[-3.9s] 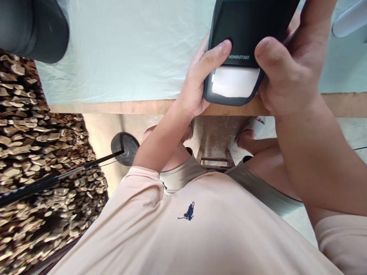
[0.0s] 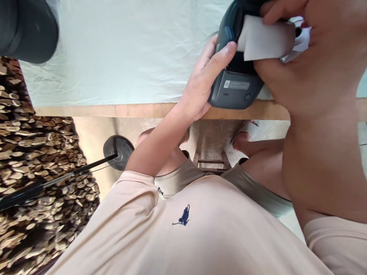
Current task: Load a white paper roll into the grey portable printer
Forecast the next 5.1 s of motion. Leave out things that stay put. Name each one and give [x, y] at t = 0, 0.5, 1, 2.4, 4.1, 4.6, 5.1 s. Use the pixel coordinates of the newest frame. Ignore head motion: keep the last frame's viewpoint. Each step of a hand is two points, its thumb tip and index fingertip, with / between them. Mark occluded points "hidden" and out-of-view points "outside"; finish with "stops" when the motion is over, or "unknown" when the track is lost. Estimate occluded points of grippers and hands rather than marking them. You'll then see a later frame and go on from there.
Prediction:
grey portable printer: [241, 60] [247, 54] [247, 49] [242, 60] [242, 58] [244, 59] [237, 60]
white paper roll: [268, 38] [245, 64] [239, 83] [231, 78] hidden hidden hidden
left hand: [229, 47]/[248, 34] [235, 71]/[244, 32] [219, 70]/[232, 14] [204, 48]/[222, 62] [224, 45]/[251, 51] [224, 47]/[247, 51] [228, 47]/[240, 50]
right hand: [269, 59]/[266, 26] [324, 23]/outside unknown

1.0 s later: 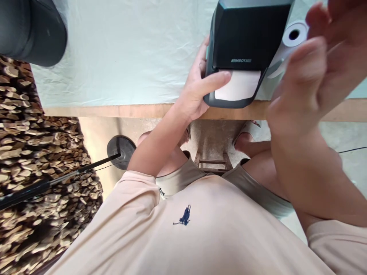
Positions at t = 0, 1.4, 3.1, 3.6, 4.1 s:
grey portable printer: [245, 52] [241, 63] [240, 61] [242, 62] [236, 63]
white paper roll with loose tail: [292, 40] [292, 40] [292, 40] [300, 39] hidden
white paper roll: [238, 84] [231, 78] hidden hidden hidden
left hand: [219, 72]/[231, 19] [204, 52]/[221, 64] [223, 49]/[249, 54] [223, 51]/[246, 54] [227, 50]/[238, 53]

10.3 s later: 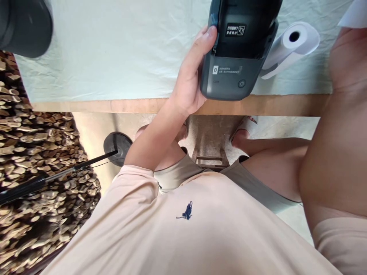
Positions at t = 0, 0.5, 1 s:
left hand: [219, 30]/[256, 33] [217, 31]/[256, 36] [208, 47]/[224, 42]

